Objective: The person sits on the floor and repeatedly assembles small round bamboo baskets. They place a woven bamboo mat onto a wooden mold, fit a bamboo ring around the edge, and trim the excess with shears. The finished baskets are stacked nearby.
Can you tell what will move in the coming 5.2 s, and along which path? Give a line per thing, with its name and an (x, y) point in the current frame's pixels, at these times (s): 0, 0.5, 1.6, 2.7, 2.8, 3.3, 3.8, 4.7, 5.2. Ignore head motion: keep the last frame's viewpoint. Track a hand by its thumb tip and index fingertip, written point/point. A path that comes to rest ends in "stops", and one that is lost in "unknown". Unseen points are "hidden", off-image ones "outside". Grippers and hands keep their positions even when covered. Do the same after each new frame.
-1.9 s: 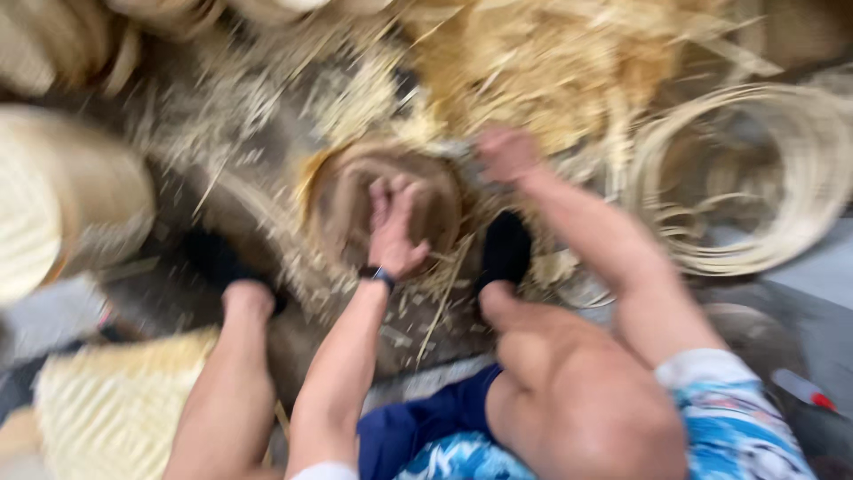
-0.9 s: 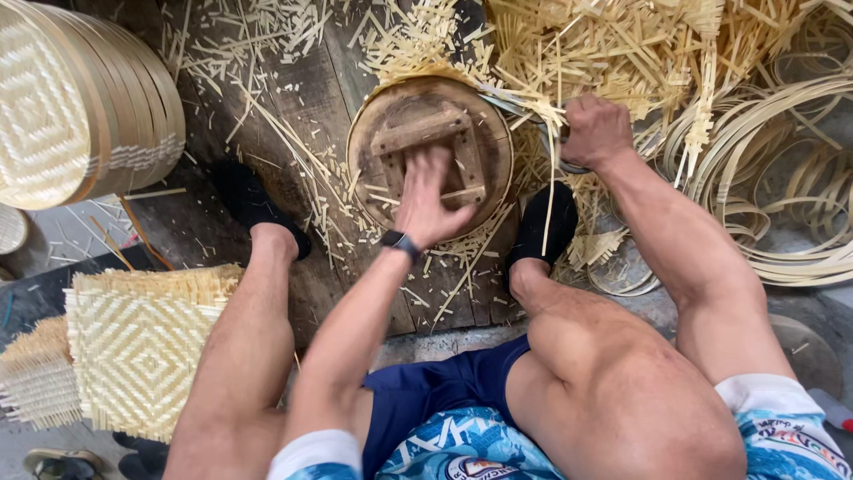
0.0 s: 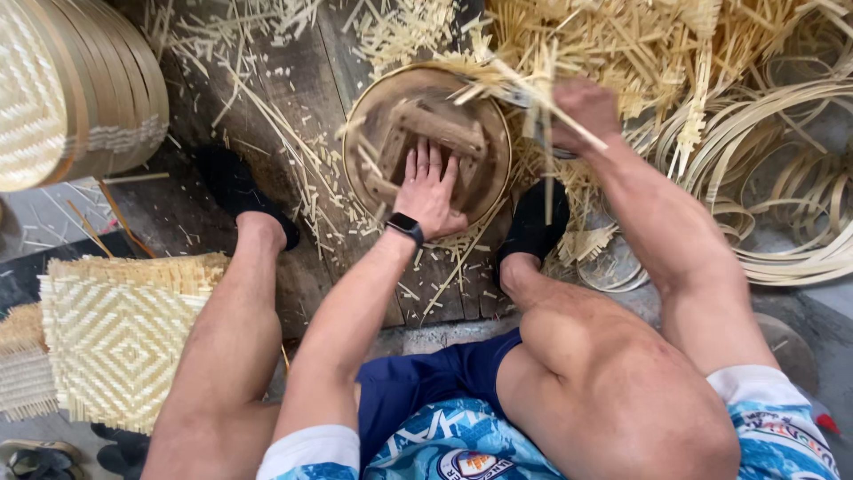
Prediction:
large metal shears: (533, 109) (540, 113) (508, 102) (629, 70) stops
round wooden mold: (426, 151) (428, 156) (433, 166) (441, 170) (438, 166) (428, 166) (439, 153) (429, 145) (494, 113)
round woven bamboo basket: (426, 151) (428, 156) (433, 166) (438, 170) (436, 166) (428, 166) (439, 153) (429, 145) (477, 90)
left hand: (466, 217)/(451, 151) (442, 236)/(456, 167) (425, 225)/(455, 202) (474, 97)/(460, 89) (441, 78)/(429, 84) (358, 132)/(351, 139) (364, 182)/(367, 200) (385, 198)/(383, 200) (440, 176)/(416, 136)
right hand: (538, 107)/(563, 105) (551, 114)/(572, 112) (524, 127)/(545, 107) (507, 155)/(516, 158) (505, 156)/(513, 156) (500, 158)/(509, 156) (512, 141)/(518, 140) (497, 153)/(510, 136) (523, 99)/(479, 94)

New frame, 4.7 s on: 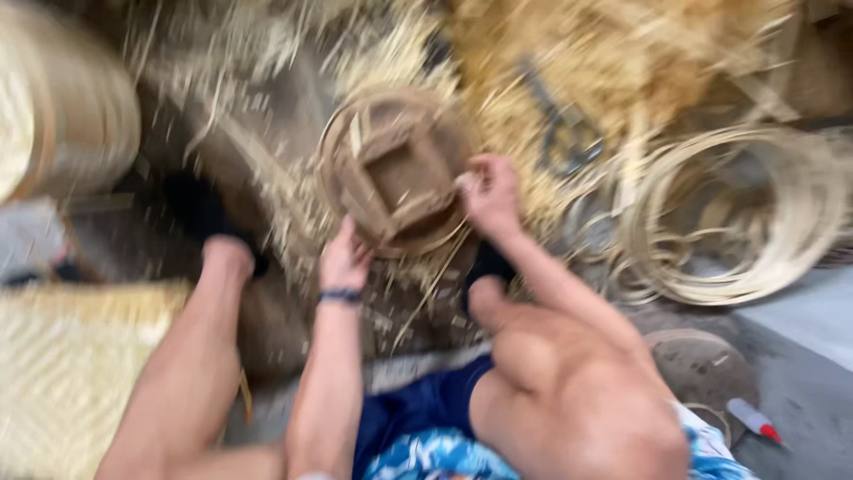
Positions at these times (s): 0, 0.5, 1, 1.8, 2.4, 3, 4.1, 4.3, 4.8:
round wooden mold: (397, 171) (472, 143) (471, 174) (440, 168) (419, 163) stops
round woven bamboo basket: (397, 171) (449, 120) (287, 103) (396, 154) (363, 86) outside outside hidden hidden
left hand: (352, 222)/(350, 223) (415, 198)/(391, 160) (189, 172)/(209, 154) (482, 191)/(478, 163) (328, 190)/(344, 171) outside (74, 188)/(57, 170) (175, 211)/(177, 202) (249, 374)/(158, 362)
right hand: (463, 180)/(475, 164) (491, 129)/(450, 124) (535, 177)/(489, 156) (502, 198)/(508, 208) (501, 190)/(504, 197) (520, 191)/(524, 195) (518, 185)/(523, 189) (519, 181)/(526, 186) (524, 199)/(534, 204)

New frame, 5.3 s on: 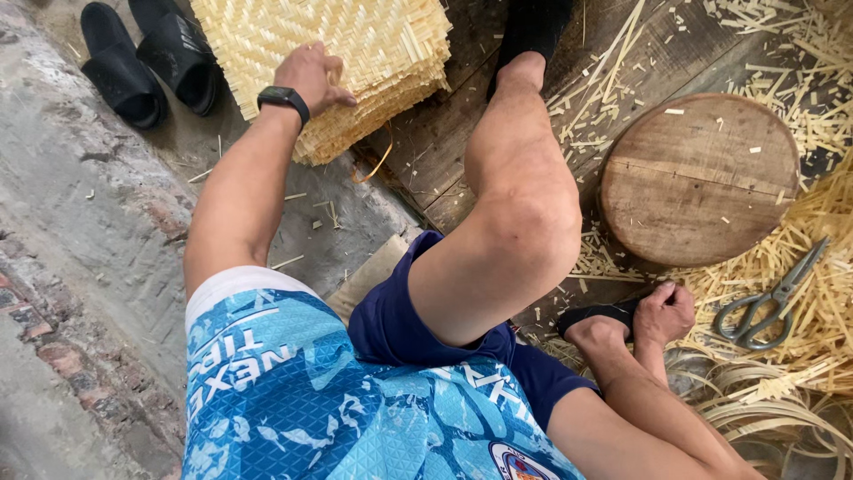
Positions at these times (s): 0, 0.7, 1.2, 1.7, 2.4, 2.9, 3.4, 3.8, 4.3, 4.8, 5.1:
square woven bamboo mat: (317, 33) (335, 36) (287, 3) (781, 165) (754, 170) (780, 234) (741, 173) (739, 180) stops
bundle of bamboo rings: (779, 466) (779, 466) (779, 466) (779, 466) (779, 466) (779, 466) (779, 466) (779, 466) outside outside outside
left hand: (354, 106)/(331, 76) (357, 85)/(344, 60) outside/(325, 8) unknown
right hand: (668, 283)/(666, 290) (668, 287)/(662, 291) (674, 289)/(667, 291) (799, 265)/(809, 253) (765, 219)/(831, 231) (667, 206)/(721, 183) (666, 209)/(719, 188) (795, 395)/(841, 424) outside (705, 464)/(732, 474) (744, 466)/outside

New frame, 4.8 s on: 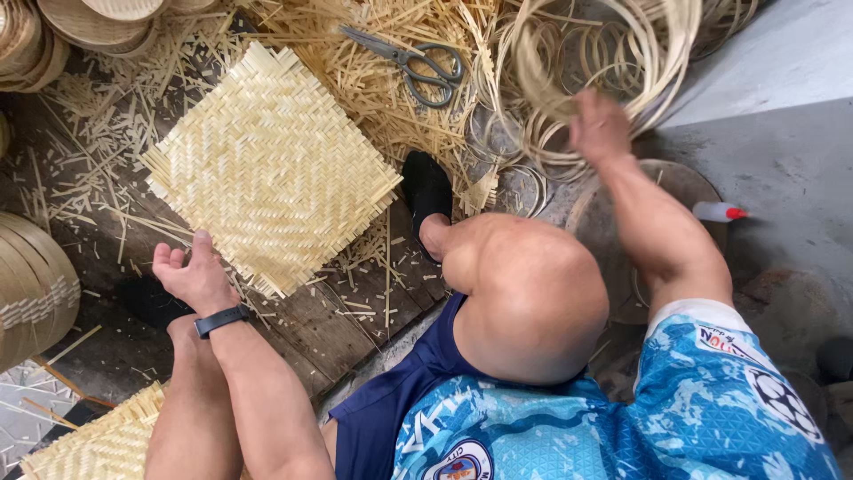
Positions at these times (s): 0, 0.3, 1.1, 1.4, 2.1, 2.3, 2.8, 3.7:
thin bamboo ring: hidden (613, 34) (495, 24) (350, 166) (380, 233) (258, 197) (175, 159) (217, 179)
bundle of bamboo rings: (600, 53) (620, 37) outside stops
left hand: (203, 235)/(165, 245) (209, 240)/(171, 248) (248, 177)/(202, 155) (222, 159)/(211, 114) (129, 200)/(217, 241) (27, 245)/(99, 248) (13, 255)/(61, 272) (115, 256)/(133, 245)
right hand: (577, 117)/(582, 94) (570, 85)/(586, 71) (551, 76)/(548, 66) (344, 62)/(320, 21) (211, 234)/(221, 209) outside/(207, 17) outside/(255, 2) (282, 83)/(283, 81)

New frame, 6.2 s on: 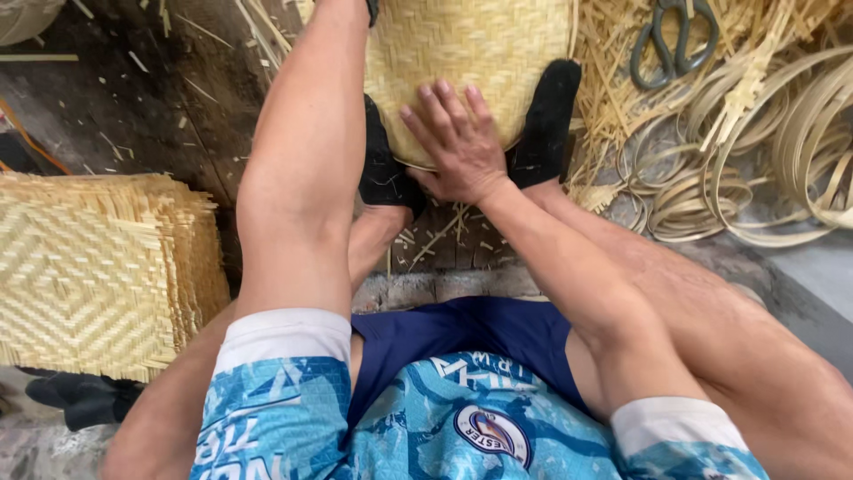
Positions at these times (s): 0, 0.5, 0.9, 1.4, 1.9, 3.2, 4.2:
large metal shears: (673, 27) (673, 27) (673, 27) (673, 27) (673, 27) (673, 27) (649, 28)
round wooden mold: hidden hidden hidden hidden hidden (486, 48) (457, 82)
square woven bamboo mat: (467, 60) (466, 72) (457, 56) (452, 63) outside outside outside
thin bamboo ring: (467, 67) (465, 80) (456, 61) (451, 64) outside (486, 49) (459, 82)
right hand: (411, 163)/(405, 107) outside outside outside unknown

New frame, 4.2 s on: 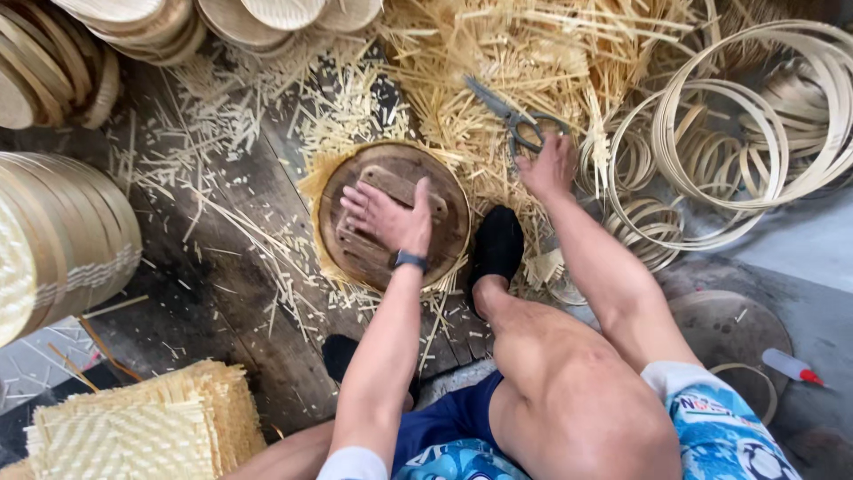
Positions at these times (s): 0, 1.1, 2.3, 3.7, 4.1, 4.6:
large metal shears: (520, 123) (471, 160) (442, 145) (435, 138) (440, 144) (431, 144)
round wooden mold: (393, 217) (379, 200) (380, 202) (390, 206) (378, 210) (377, 213)
square woven bamboo mat: (320, 180) (346, 130) (350, 133) (345, 139) (303, 258) (287, 220)
thin bamboo ring: (393, 217) (379, 201) (379, 204) (390, 207) (378, 210) (376, 213)
left hand: (422, 184)/(353, 183) (435, 226)/(408, 170) (442, 208)/(388, 183) (414, 275)/(415, 214) (430, 206)/(362, 177) (428, 236)/(384, 178)
right hand: (518, 156)/(544, 135) (502, 180)/(508, 165) (477, 161)/(492, 145) (475, 144)/(477, 125) (470, 154)/(480, 127) (465, 154)/(472, 126)

